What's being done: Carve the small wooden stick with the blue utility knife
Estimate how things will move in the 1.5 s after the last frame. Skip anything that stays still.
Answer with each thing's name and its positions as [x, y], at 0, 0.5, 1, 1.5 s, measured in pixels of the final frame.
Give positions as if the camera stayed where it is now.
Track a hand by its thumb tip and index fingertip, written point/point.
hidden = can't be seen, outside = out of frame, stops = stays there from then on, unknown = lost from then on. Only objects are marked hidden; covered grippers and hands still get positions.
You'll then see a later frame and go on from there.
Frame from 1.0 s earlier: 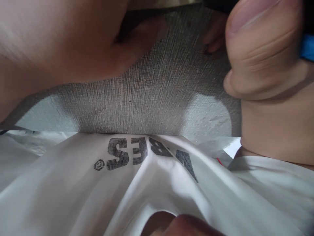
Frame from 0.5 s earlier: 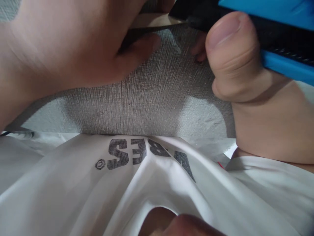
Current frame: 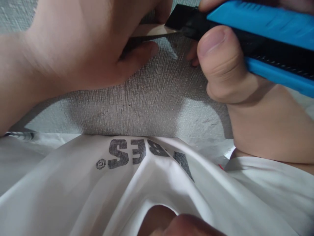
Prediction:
blue utility knife: [267, 46] [276, 49] stops
left hand: [152, 43]/[140, 18] [144, 43]/[140, 15] [147, 45]/[162, 15] [143, 47]/[151, 21]

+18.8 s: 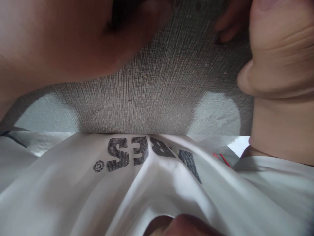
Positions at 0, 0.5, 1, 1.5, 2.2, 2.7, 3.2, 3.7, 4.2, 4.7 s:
blue utility knife: hidden hidden hidden hidden hidden hidden hidden [253, 118] [252, 111] [272, 103]
small wooden stick: hidden hidden outside outside [162, 0] [165, 23] [165, 25] [161, 29] [157, 26] [157, 25]

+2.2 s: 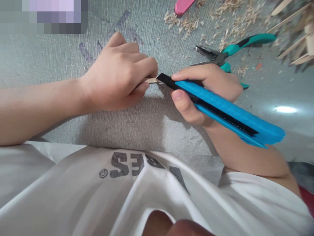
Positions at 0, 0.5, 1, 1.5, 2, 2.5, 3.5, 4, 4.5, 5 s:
blue utility knife: [222, 110] [219, 116] [209, 120] [191, 130] [193, 128] [197, 124] [200, 125] [199, 123] [229, 117] [207, 116]
small wooden stick: [151, 81] [153, 88] [153, 90] [151, 91] [149, 89] [149, 90] [147, 89] [146, 86] stops
left hand: [145, 81]/[143, 78] [143, 83]/[143, 88] [144, 80]/[144, 89] [145, 78]/[147, 84] [144, 78]/[146, 83] [143, 78]/[147, 82] [140, 75]/[136, 83] [142, 73]/[145, 78] [140, 74]/[141, 78] [141, 73]/[145, 76]
right hand: [170, 97]/[168, 82] [170, 104]/[161, 94] [163, 107]/[153, 95] [157, 112]/[151, 106] [157, 111]/[147, 105] [156, 110]/[148, 103] [154, 104]/[163, 115] [160, 106]/[154, 99] [177, 99]/[168, 86] [160, 103]/[155, 89]

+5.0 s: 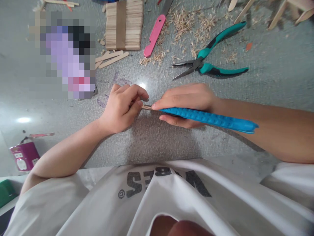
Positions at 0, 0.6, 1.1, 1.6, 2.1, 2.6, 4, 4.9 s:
blue utility knife: [204, 117] [202, 120] [205, 118] [213, 119] [208, 117] [205, 116] [211, 114] [209, 115]
left hand: [139, 101]/[144, 100] [139, 102]/[143, 102] [138, 101]/[140, 105] [136, 98]/[139, 101] [136, 100]/[141, 101] [140, 104]/[143, 101] [147, 107]/[144, 104] [148, 107]/[144, 104]

